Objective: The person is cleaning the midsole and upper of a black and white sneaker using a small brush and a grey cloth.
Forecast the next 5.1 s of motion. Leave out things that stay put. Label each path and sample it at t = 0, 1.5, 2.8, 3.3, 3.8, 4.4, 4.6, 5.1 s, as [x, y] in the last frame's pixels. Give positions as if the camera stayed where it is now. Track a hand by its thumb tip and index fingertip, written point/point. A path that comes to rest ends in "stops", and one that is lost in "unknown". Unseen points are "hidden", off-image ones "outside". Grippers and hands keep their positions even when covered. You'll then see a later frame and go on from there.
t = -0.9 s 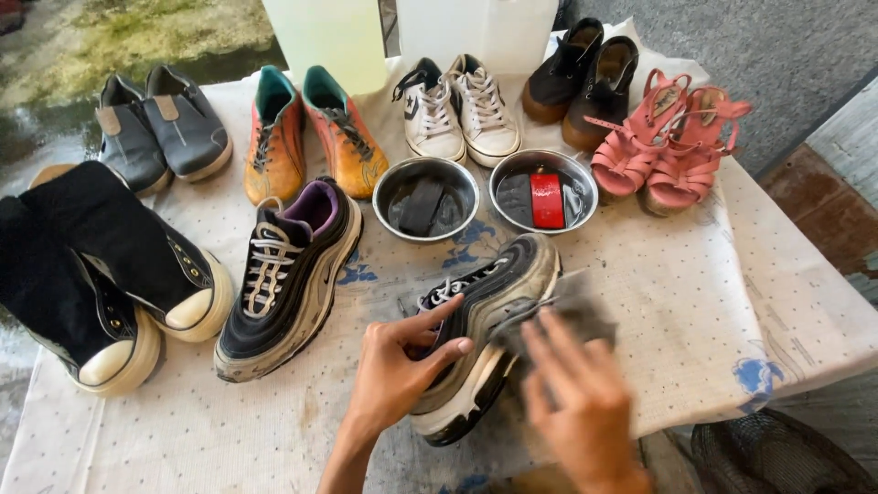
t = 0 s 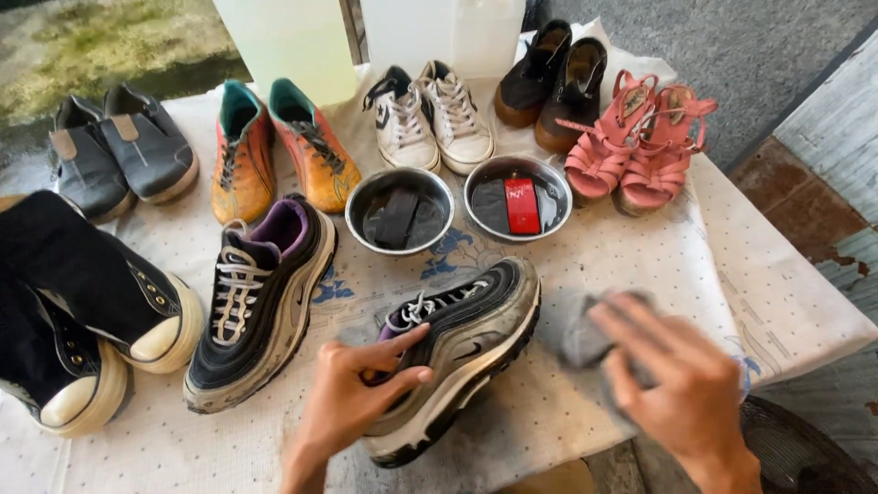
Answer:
black and white sneaker with purple lining: [456, 354] [379, 393] [395, 402] [397, 408] [377, 397] [391, 386] [397, 395] [431, 369]
grey cloth: [604, 336] [629, 323] [670, 318] stops
left hand: [436, 378]/[428, 334] [323, 457]/[320, 401] [354, 450]/[352, 402] [355, 460]/[352, 414] [328, 448]/[322, 406] [361, 431]/[356, 393] [365, 432]/[361, 394] [389, 362]/[388, 325]
right hand: [612, 344]/[591, 312] [648, 330]/[638, 299] [531, 422]/[530, 332] [445, 396]/[441, 381] [516, 382]/[536, 312] [538, 395]/[554, 333] [545, 369]/[528, 286] [495, 380]/[481, 322]

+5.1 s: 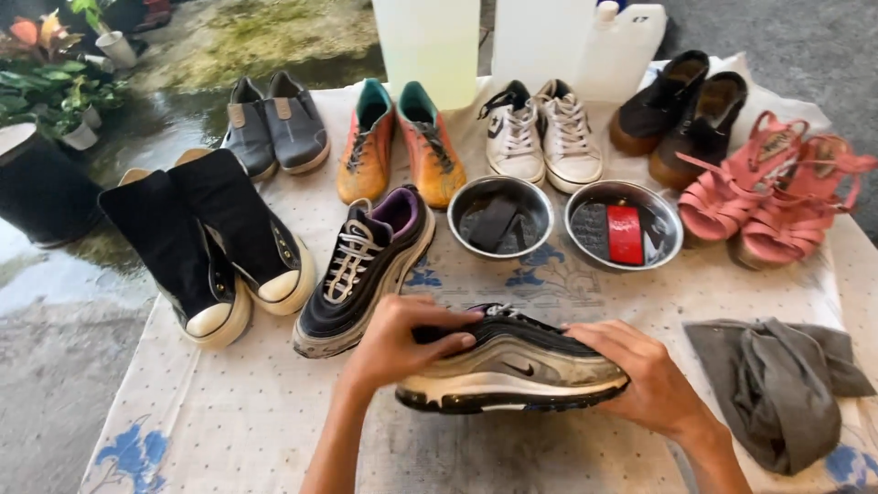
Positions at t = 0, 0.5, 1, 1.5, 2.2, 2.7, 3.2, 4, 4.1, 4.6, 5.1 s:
black and white sneaker with purple lining: [510, 365] [523, 350] [571, 368] [573, 383] [510, 374] [516, 376] [531, 385] [514, 338] [493, 346] [534, 328] [517, 359]
grey cloth: [775, 384] [775, 384] [775, 384] [775, 384] [775, 384] [775, 384] [775, 384] [775, 384] [775, 384] [815, 371] [575, 298]
left hand: [476, 347]/[481, 314] [371, 386]/[362, 305] [501, 398]/[521, 328] [401, 343]/[437, 309] [386, 301]/[423, 277] [395, 279]/[450, 250] [386, 289]/[435, 229] [411, 307]/[451, 281] [408, 302]/[438, 273] [528, 350]/[521, 318] [543, 359]/[524, 337]
right hand: [569, 393]/[565, 333] [598, 376]/[591, 337] [659, 409]/[642, 362] [666, 414]/[646, 395] [560, 435]/[595, 389] [591, 429]/[605, 391] [613, 445]/[630, 403] [596, 415]/[617, 387] [674, 404]/[675, 361] [847, 371]/[863, 349] [554, 341]/[552, 270]

